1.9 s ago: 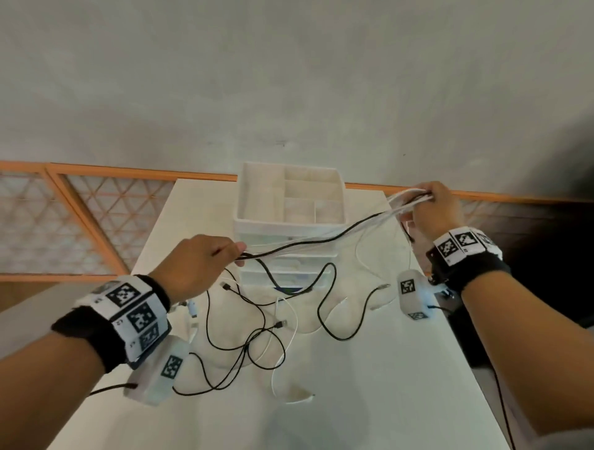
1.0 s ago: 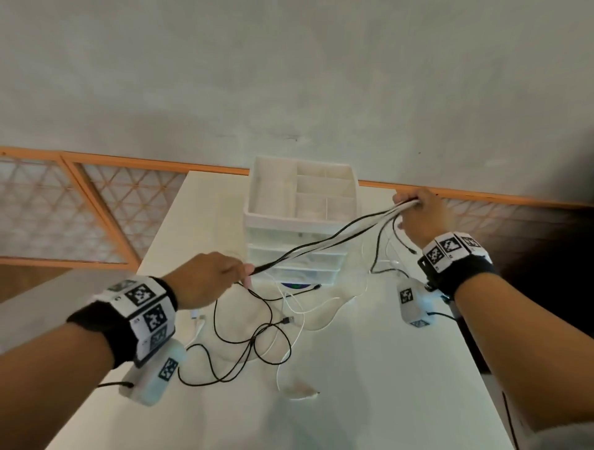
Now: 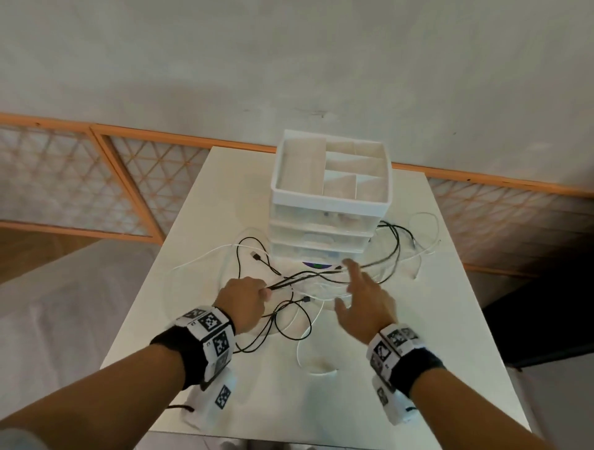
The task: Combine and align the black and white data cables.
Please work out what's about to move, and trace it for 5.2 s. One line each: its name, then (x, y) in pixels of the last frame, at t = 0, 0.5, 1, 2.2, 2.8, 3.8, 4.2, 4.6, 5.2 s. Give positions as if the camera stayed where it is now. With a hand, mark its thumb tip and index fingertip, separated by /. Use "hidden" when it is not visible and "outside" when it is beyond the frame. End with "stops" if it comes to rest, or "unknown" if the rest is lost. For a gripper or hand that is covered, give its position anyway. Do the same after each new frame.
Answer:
bundle of black and white data cables: (320, 274) (315, 278) (301, 260) (309, 258) (308, 233) (328, 201) (325, 244) (328, 238) (326, 261)
black data cable: (278, 320) (284, 319) (313, 251) (346, 214) (334, 227) (352, 209) (383, 185) (383, 170) (391, 236)
left hand: (257, 289)/(266, 302) (278, 280)/(265, 292) (276, 256)/(277, 261) (254, 210)/(247, 228) (247, 183)/(243, 198) (290, 129)/(294, 150) (332, 213)/(324, 230) (340, 240)/(311, 231) (298, 249)/(277, 259)
right hand: (334, 299)/(341, 263) (309, 320)/(309, 318) (352, 234)/(331, 225) (437, 227)/(429, 248) (387, 270)/(380, 260) (370, 294)/(365, 274) (350, 244)/(370, 196) (347, 245)/(351, 238) (470, 220)/(454, 208)

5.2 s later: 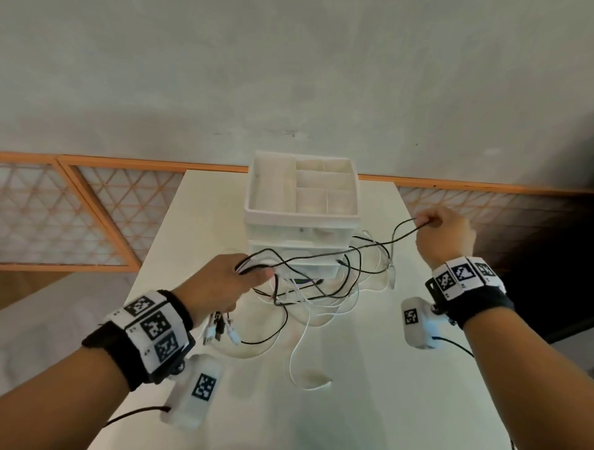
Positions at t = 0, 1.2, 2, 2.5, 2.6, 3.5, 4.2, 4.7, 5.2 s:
bundle of black and white data cables: (302, 276) (296, 295) (274, 271) (296, 255) (296, 243) (292, 276) (283, 283) (266, 305) (281, 282)
black data cable: (357, 248) (348, 296) hidden hidden hidden hidden hidden hidden hidden
black data cable: (274, 327) (274, 327) (276, 288) (304, 278) (303, 292) (319, 210) hidden hidden hidden
thin white data cable: hidden (256, 361) (256, 361) (256, 361) (256, 361) (256, 361) (256, 361) (256, 361) (205, 328)
left hand: (273, 267)/(254, 279) (237, 299)/(229, 320) (273, 248)/(277, 259) (278, 243)/(270, 251) (270, 226)/(261, 237) (232, 253)/(222, 272) (253, 289)/(251, 305) (263, 307)/(276, 305) (193, 350)/(190, 341)
right hand: (433, 226)/(418, 215) (275, 343)/(271, 329) (295, 240)/(286, 236) (344, 240)/(346, 241) (350, 271)/(354, 283) (396, 210)/(393, 216) (297, 287)/(308, 292) (256, 312)/(263, 315) (270, 285)/(271, 308)

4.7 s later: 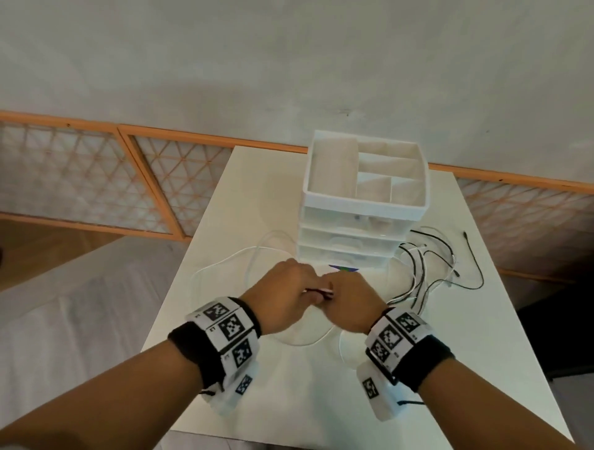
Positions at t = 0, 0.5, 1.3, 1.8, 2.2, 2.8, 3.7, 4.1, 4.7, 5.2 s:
bundle of black and white data cables: (320, 292) (337, 270) (358, 257) (387, 235) (377, 199) (339, 236) (342, 252) (350, 256) (341, 252) (357, 261)
thin white data cable: (255, 278) (253, 305) (318, 364) (342, 367) hidden hidden hidden hidden hidden hidden
flat white data cable: (341, 348) (341, 348) (341, 348) (341, 348) (341, 348) (341, 348) (341, 348) (412, 368) (397, 355) (424, 287)
left hand: (319, 294)/(332, 293) (240, 324)/(237, 315) (298, 221)/(283, 220) (395, 198)/(363, 245) (322, 116)/(319, 166) (275, 182)/(261, 216) (289, 226)/(285, 233) (305, 228)/(301, 228) (305, 235)/(304, 246) (327, 244)/(323, 261)
right hand: (308, 297)/(315, 302) (325, 272)/(325, 296) (338, 281)/(341, 283) (380, 243)/(387, 228) (423, 281)/(452, 284) (470, 211)/(468, 235) (450, 278)/(473, 230) (432, 357)/(426, 347) (355, 302)/(353, 301) (408, 188)/(402, 191)

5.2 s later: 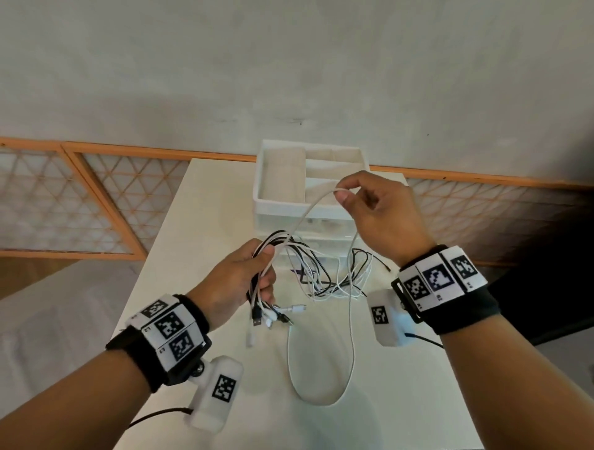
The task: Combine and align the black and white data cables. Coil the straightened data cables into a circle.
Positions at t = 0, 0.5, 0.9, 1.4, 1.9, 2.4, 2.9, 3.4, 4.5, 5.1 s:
bundle of black and white data cables: (302, 262) (300, 250) (283, 264) (284, 260) (302, 259) (308, 260) (328, 262) (327, 272) (322, 276) (327, 274)
flat white data cable: (351, 278) (366, 320) (401, 187) (357, 217) hidden hidden hidden hidden hidden hidden
left hand: (273, 247)/(269, 264) (274, 222)/(257, 243) (252, 234)/(228, 253) (254, 236)/(231, 254) (304, 264)/(312, 261) (301, 271)/(296, 264) (315, 269)/(313, 244) (297, 205)/(320, 251) (302, 214)/(308, 239) (313, 228)/(306, 244)
right hand: (342, 190)/(337, 193) (374, 226)/(371, 225) (431, 164)/(419, 196) (381, 251)/(375, 242) (294, 274)/(284, 249) (313, 263)/(293, 245) (328, 248)/(316, 236) (323, 254)/(313, 219) (316, 251)/(300, 226) (324, 255)/(328, 246)

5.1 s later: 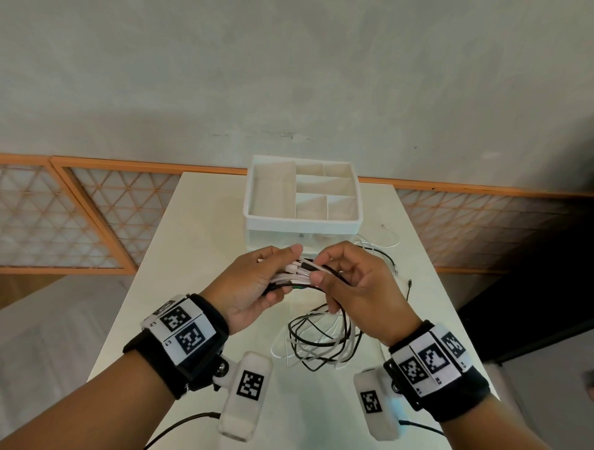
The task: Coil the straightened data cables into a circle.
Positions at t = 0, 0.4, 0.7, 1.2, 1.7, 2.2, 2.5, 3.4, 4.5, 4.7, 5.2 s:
bundle of black and white data cables: (317, 292) (319, 293) (319, 293) (311, 303) (310, 305) (308, 300) (307, 295) (302, 287) (303, 293) (302, 293) (319, 330)
left hand: (302, 246)/(296, 261) (298, 235)/(298, 267) (298, 242)/(302, 265) (309, 247)/(298, 270) (312, 251)/(299, 251) (287, 261)/(288, 244) (279, 261)/(289, 251) (285, 248)/(281, 232) (316, 272)/(305, 265) (314, 274)/(305, 273) (335, 246)/(328, 246)
right hand: (314, 273)/(318, 264) (315, 272)/(315, 266) (310, 275)/(305, 265) (294, 285)/(315, 259) (304, 267)/(303, 267) (315, 266)/(307, 268) (312, 274)/(293, 254) (288, 290)/(287, 252) (277, 308)/(292, 249) (273, 324)/(304, 225) (288, 277)/(275, 272)

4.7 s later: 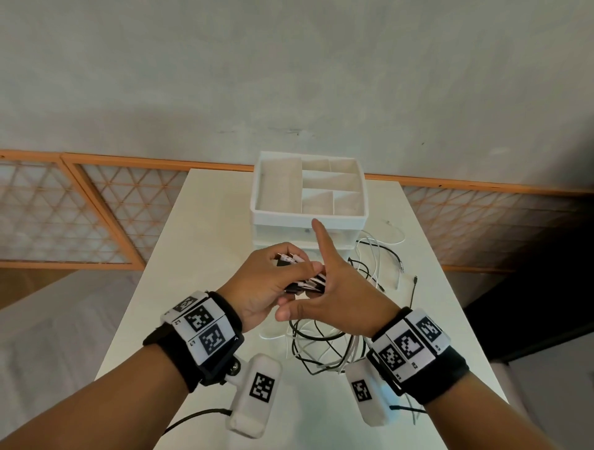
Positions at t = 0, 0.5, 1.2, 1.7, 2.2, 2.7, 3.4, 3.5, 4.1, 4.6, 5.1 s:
bundle of black and white data cables: (308, 286) (325, 322) (321, 212) (302, 221) (311, 231) (301, 207) (290, 224) (303, 223) (313, 217) (335, 192) (284, 211)
left hand: (321, 267)/(311, 266) (342, 239)/(335, 240) (288, 218)/(269, 235) (246, 145)/(238, 177) (292, 193)/(291, 206) (251, 133)/(263, 137) (253, 152)/(258, 162) (282, 157)/(283, 171) (247, 220)/(262, 257) (340, 179)/(335, 208) (243, 162)/(243, 198)
right hand: (280, 315)/(310, 219) (295, 270)/(282, 265) (381, 181)/(396, 177) (345, 302)/(347, 280) (337, 188)/(339, 179) (341, 298)/(337, 306) (324, 243)/(342, 196) (287, 230)/(327, 153) (379, 159)/(373, 181) (336, 196)/(363, 195) (344, 245)/(370, 258)

